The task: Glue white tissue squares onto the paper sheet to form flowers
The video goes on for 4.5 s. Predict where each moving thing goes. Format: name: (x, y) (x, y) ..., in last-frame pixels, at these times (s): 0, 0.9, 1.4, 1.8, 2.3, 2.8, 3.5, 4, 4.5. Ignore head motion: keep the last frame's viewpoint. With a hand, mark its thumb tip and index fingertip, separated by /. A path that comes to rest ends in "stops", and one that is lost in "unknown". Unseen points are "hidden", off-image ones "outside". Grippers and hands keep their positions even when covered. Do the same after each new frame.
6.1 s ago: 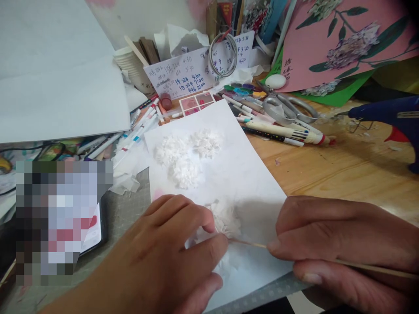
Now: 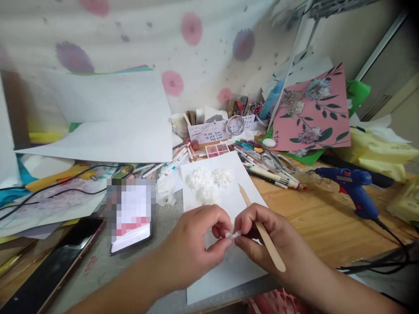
wooden craft stick: (262, 229) (302, 227) (293, 245) (273, 238) (258, 238) (287, 221) (271, 227) (261, 243) (263, 237)
white tissue square: (232, 235) (240, 246) (238, 246) (232, 232) (229, 228) hidden hidden hidden hidden
left hand: (222, 239)/(227, 239) (233, 234)/(233, 241) (233, 236)/(236, 244) (227, 224)/(229, 228) (217, 222)/(225, 224) (216, 225)/(224, 227) (231, 250)/(235, 232) (230, 245)/(234, 231) (239, 258)/(238, 232)
right hand: (234, 240)/(245, 237) (288, 224)/(267, 204) (270, 248)/(270, 253) (254, 242)/(254, 251) (241, 239)/(255, 260) (275, 215)/(279, 235) (257, 228)/(264, 247) (244, 240)/(255, 261) (244, 239)/(253, 252)

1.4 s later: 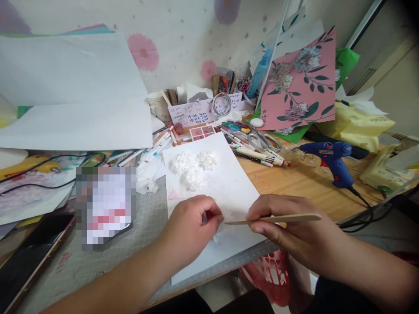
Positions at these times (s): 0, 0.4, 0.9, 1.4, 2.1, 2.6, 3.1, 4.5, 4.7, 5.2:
wooden craft stick: (273, 219) (255, 214) (241, 215) (269, 197) (253, 204) (243, 220) (247, 213) (253, 202) (268, 190) (293, 186)
white tissue square: (222, 225) (216, 212) (213, 210) hidden hidden hidden hidden hidden hidden hidden
left hand: (217, 217)/(219, 224) (210, 206)/(213, 210) (201, 205)/(209, 206) (200, 208)/(208, 209) (215, 230)/(219, 212) (214, 225)/(218, 212) (222, 237)/(222, 213) (211, 221)/(221, 221) (217, 235)/(222, 211) (202, 201)/(213, 200)
right hand: (250, 225)/(250, 229) (235, 220)/(236, 229) (223, 218)/(237, 237) (258, 193)/(261, 211) (239, 206)/(246, 224) (226, 219)/(237, 238) (227, 218)/(236, 230) (237, 206)/(241, 222) (250, 193)/(256, 212) (274, 185)/(277, 204)

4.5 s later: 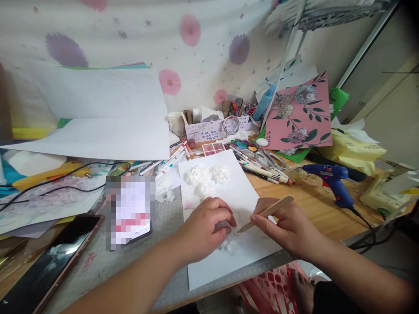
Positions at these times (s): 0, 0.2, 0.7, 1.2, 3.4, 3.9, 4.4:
wooden craft stick: (265, 214) (278, 203) (299, 201) (284, 214) (281, 210) stops
blue hot glue gun: (329, 177) (329, 177) (329, 177) (329, 177) hidden hidden (267, 249)
white paper sheet with tissue flowers: (223, 208) (223, 208) (223, 208) (223, 208) (214, 212) (215, 215) (215, 215)
left hand: (225, 230)/(235, 231) (232, 244)/(236, 222) (217, 211)/(227, 211) (208, 199)/(214, 200) (218, 254)/(207, 256) (208, 253)/(211, 242) (203, 233)/(206, 237)
right hand: (251, 215)/(255, 231) (262, 205)/(268, 222) (283, 199)/(285, 217) (270, 214)/(266, 224) unknown

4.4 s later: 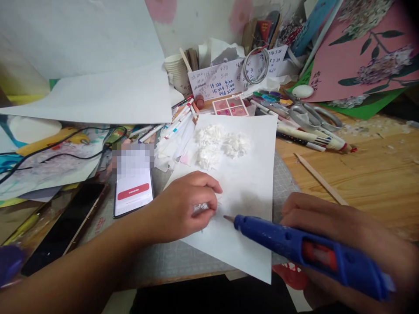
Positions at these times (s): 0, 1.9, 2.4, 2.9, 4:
blue hot glue gun: (311, 251) (274, 255) (276, 261) (277, 252) hidden
right hand: (296, 254)/(292, 254) (277, 248)/(276, 253) (279, 252)/(277, 253) (289, 258)/(278, 253) unknown

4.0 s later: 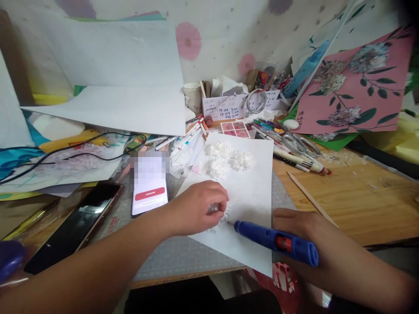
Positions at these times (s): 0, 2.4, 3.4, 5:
white tissue square: hidden (215, 184) (229, 198) (221, 191)
left hand: (219, 211)/(222, 216) (212, 183)/(211, 186) (223, 194)/(223, 201) (220, 185)/(217, 194)

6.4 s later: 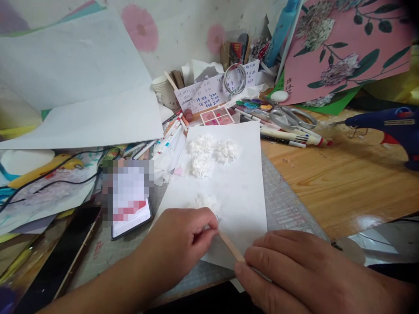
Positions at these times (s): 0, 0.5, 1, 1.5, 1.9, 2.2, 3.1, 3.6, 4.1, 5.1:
wooden craft stick: (239, 257) (230, 253) (231, 251) (252, 211) (250, 216) (252, 219) (258, 170) (265, 176) (255, 188) (245, 210)
white tissue square: hidden hidden hidden hidden (171, 177) (154, 171) (173, 180) (178, 188) (173, 205) (220, 232)
left hand: (213, 230)/(212, 237) (207, 232)/(213, 237) (199, 237)/(205, 248) (168, 176)/(171, 177) (174, 180)/(174, 168) (153, 178)/(160, 164) (175, 180)/(181, 175) (169, 189)/(182, 188) (161, 201)/(177, 194) (211, 228)/(210, 235)
right hand: (256, 277)/(237, 275) (252, 277)/(228, 273) (249, 277)/(230, 273) (290, 238)/(260, 219) (277, 246)/(248, 224) (278, 242)/(250, 224) (242, 180)/(234, 177) (250, 184)/(241, 182) (240, 200)/(232, 193) (230, 223)/(235, 225)

